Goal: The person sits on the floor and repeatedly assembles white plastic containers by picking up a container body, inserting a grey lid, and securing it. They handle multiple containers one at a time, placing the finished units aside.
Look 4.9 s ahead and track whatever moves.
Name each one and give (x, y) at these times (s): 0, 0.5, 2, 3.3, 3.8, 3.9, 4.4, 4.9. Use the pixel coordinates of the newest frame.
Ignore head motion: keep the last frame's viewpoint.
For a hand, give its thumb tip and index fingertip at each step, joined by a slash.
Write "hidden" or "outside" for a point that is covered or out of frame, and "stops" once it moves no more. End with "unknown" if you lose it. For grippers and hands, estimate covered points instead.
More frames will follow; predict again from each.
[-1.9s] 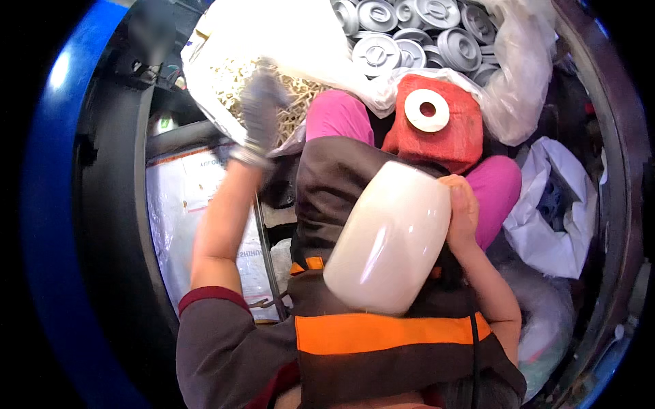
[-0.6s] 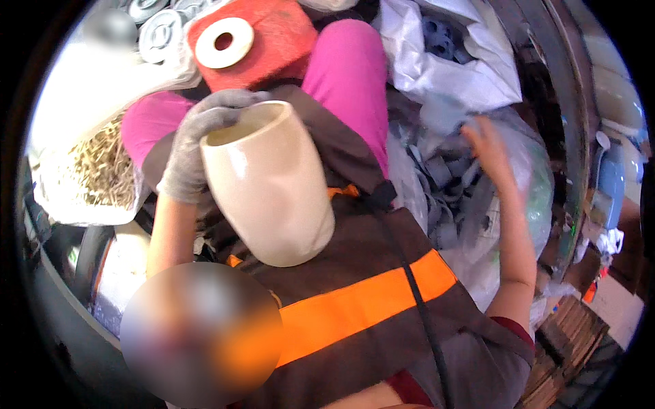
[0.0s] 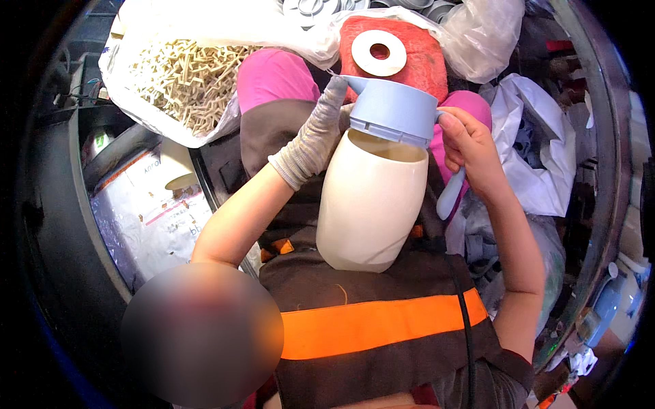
cream plastic jug body: (372, 202) (371, 211) (399, 219) (399, 59) (424, 99) (429, 136) (374, 90) (249, 72)
blue-grey jug top with handle: (394, 110) (389, 127) (428, 148) (404, 9) (438, 24) (432, 51) (321, 28) (151, 76)
white disc with centre hole: (379, 52) (379, 52) (379, 52) hidden outside outside (369, 50) (369, 50)
left hand: (333, 71)/(390, 105) (370, 130)/(392, 119) (381, 89)/(380, 70) unknown
right hand: (444, 115)/(428, 117) (428, 130)/(421, 127) (467, 151)/(471, 175) (447, 67)/(462, 54) (479, 71)/(478, 70) (483, 81)/(474, 86) outside/(385, 8) (308, 28)/(298, 4)

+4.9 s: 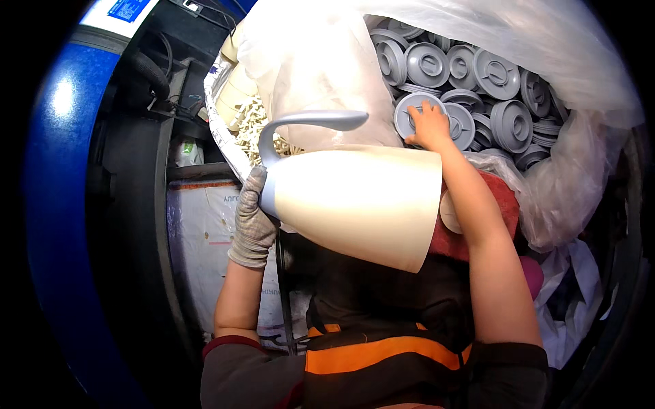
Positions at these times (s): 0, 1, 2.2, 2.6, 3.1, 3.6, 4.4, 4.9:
cream plastic jug body: (358, 207) (397, 249) (437, 241) (453, 290) (488, 361) hidden hidden hidden
blue-grey jug top with handle: (270, 182) (319, 211) (348, 236) (378, 259) (540, 292) hidden hidden hidden
round grey base lid: (419, 117) (484, 290) (504, 273) (510, 335) hidden hidden hidden hidden
cream plastic jug body: hidden (261, 236) (261, 236) (261, 236) (261, 236) (257, 210) (224, 198) (390, 280)
cream plastic sprue: hidden hidden hidden hidden hidden (254, 230) (215, 176) (409, 279)
left hand: (256, 172)/(276, 160) (308, 189)/(338, 181) (339, 216)/(366, 201) (358, 237)/(395, 218) (413, 231)/(432, 192) (241, 221)/(246, 221) (218, 216)/(223, 208) (351, 245)/(367, 231)
right hand: (416, 141)/(413, 111) (473, 305)/(511, 258) (541, 251)/(550, 219) (567, 248)/(543, 211) (559, 370)/(558, 338) unknown

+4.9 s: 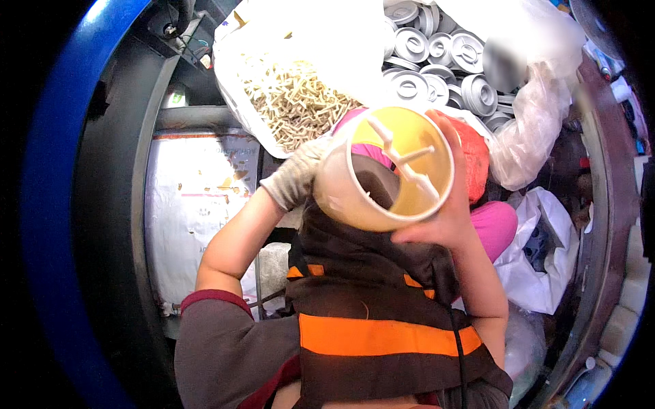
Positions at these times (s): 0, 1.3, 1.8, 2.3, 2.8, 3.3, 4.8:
cream plastic jug body: (384, 169) (407, 250) (402, 250) (413, 257) stops
blue-grey jug top with handle: hidden hidden hidden hidden hidden (451, 355) (451, 192)
left hand: (344, 146)/(357, 141) (429, 199)/(435, 210) (424, 197)/(434, 205) (441, 208)/(451, 216) (438, 204)/(446, 211) (438, 206)/(446, 214) (423, 158)/(444, 183)
right hand: (391, 235)/(437, 122) (467, 316)/(472, 322) (458, 321)/(463, 323) (481, 328)/(481, 338) (488, 323)/(506, 320) (459, 349)/(467, 345) (490, 211)/(483, 201)

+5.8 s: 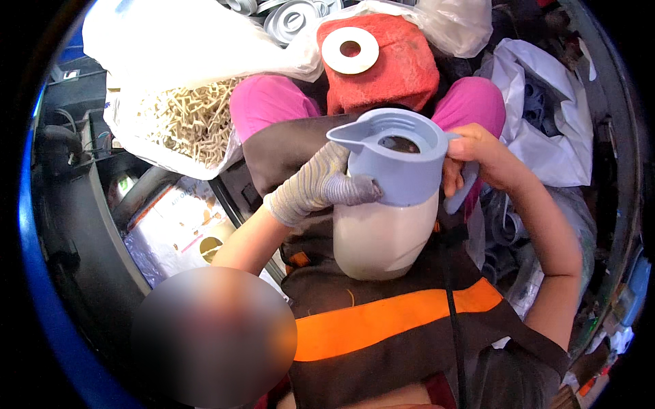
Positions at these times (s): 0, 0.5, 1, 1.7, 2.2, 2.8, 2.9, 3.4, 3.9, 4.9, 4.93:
white disc with centre hole: (350, 50) (356, 45) outside outside outside (351, 49) stops
cream plastic jug body: (381, 235) (446, 80) (384, 57) (384, 62) (417, 100) (376, 113) (356, 102) (291, 81) (282, 81) (299, 93) (300, 92)
blue-grey jug top with handle: (395, 156) (533, 44) (435, 21) (424, 30) (420, 8) (322, 64) (292, 69) (202, 109) (207, 124) (210, 131) (208, 131)
round grey base lid: (291, 20) (291, 20) (291, 20) (291, 20) (291, 20) (291, 20) (291, 20) outside (353, 27) (398, 71) (399, 70)
left hand: (388, 191)/(405, 137) (371, 53)/(354, 22) (421, 7)/outside (420, 0)/outside (349, 3)/outside (321, 37)/(332, 50) (290, 54)/(308, 64) (181, 102)/(208, 86) (183, 124)/(205, 104) stops
right hand: (448, 145)/(448, 165) (581, 89)/(566, 110) (416, 29)/(414, 16) (430, 58)/(438, 37) (484, 33)/(476, 40) (367, 11)/(369, 27) outside/(344, 7) outside (365, 40)/(357, 0) (401, 107)/(396, 35) (399, 105)/(396, 35)

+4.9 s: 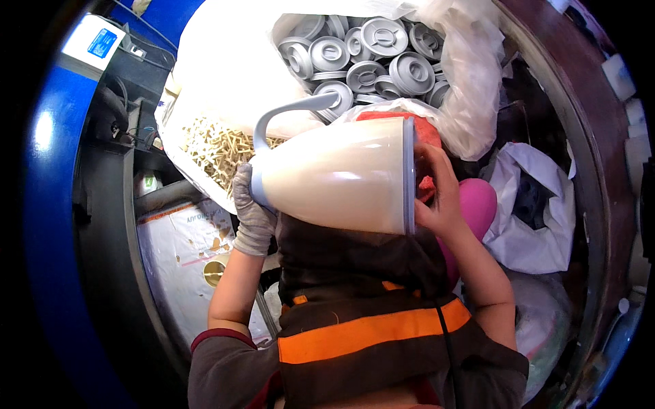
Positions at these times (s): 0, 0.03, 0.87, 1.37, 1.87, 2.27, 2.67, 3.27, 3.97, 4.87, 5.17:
cream plastic jug body: (338, 176) (339, 175) (367, 216) hidden hidden hidden hidden hidden hidden hidden hidden
blue-grey jug top with handle: (260, 179) (259, 178) (300, 173) hidden hidden hidden hidden hidden hidden hidden hidden
round grey base lid: (409, 176) (410, 175) (430, 244) hidden hidden hidden hidden hidden hidden hidden hidden
cream plastic jug body: (217, 270) (217, 270) (217, 270) (217, 270) (223, 272) (218, 199) (346, 268) (347, 284) (372, 273) (391, 270) (392, 264)
cream plastic sprue: (214, 273) (214, 273) hidden hidden (216, 268) (197, 178) (337, 210) (317, 226) hidden hidden hidden
left hand: (241, 168)/(264, 157) (241, 168)/(263, 157) (285, 186)/(303, 164) (199, 225)/(187, 212) (205, 262)/(202, 258) (197, 201)/(206, 205) (335, 277)/(334, 231) (328, 242)/(320, 250) (351, 219)/(370, 208) (391, 213)/(405, 218) (393, 208)/(413, 211)
right hand: (405, 204)/(414, 148) (404, 202)/(414, 147) (445, 167)/(430, 167) (571, 161)/(575, 159) unknown

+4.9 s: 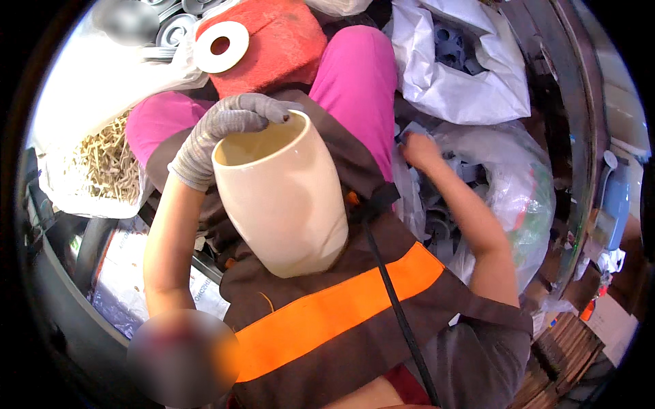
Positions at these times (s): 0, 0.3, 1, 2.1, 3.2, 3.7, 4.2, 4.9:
white disc with centre hole: (221, 46) (221, 46) (221, 46) (221, 46) hidden outside outside (217, 36)
cream plastic jug body: (281, 196) (280, 188) (300, 193) (310, 208) (263, 46) (253, 44) (258, 52) (288, 110)
blue-grey jug top with handle: (414, 136) (419, 145) (299, 85) (304, 117) outside outside (301, 10) (237, 26)
left hand: (253, 122)/(277, 117) (248, 115)/(283, 104) (220, 71)/(291, 85) (285, 131)/(299, 98) unknown
right hand: (408, 144)/(410, 137) (390, 153)/(395, 140) (368, 73)/(353, 67) (366, 111)/(359, 94) (327, 5)/outside (314, 35)/(328, 13) (314, 39)/(328, 19) (311, 27)/(315, 41)

